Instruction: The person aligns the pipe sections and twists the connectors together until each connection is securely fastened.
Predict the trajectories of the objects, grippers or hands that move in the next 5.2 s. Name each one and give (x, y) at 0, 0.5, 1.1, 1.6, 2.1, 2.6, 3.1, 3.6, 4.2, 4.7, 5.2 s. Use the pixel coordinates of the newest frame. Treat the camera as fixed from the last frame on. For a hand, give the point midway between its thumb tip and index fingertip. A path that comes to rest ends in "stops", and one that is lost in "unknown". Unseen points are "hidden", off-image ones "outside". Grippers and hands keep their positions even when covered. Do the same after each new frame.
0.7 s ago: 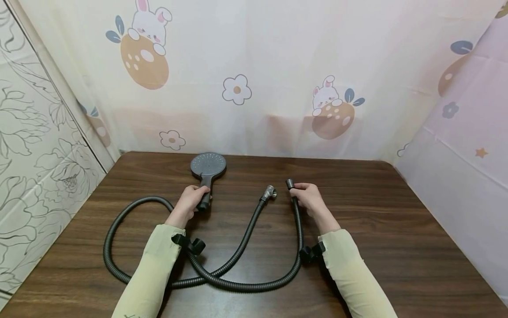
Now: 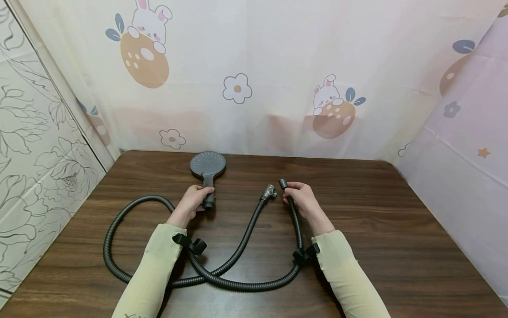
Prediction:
left hand: (219, 190) (220, 191) (220, 190) (221, 189) (222, 188) (223, 187) (222, 184) (224, 185) (226, 185) stops
right hand: (293, 188) (289, 184) (289, 183) (283, 183) (276, 184) (270, 187) (266, 188) (262, 191) (257, 196) (253, 198) (249, 202)

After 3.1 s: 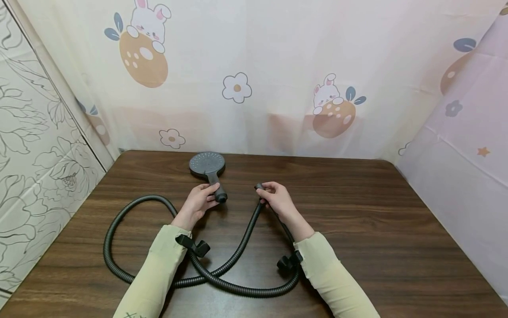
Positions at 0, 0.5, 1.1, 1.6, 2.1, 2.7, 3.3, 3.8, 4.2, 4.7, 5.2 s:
gray handheld shower head: (210, 172) (211, 172) (209, 171) (207, 170) (203, 168) (202, 167) (200, 165) stops
right hand: (266, 188) (261, 191) (256, 195) (253, 198) (249, 202) stops

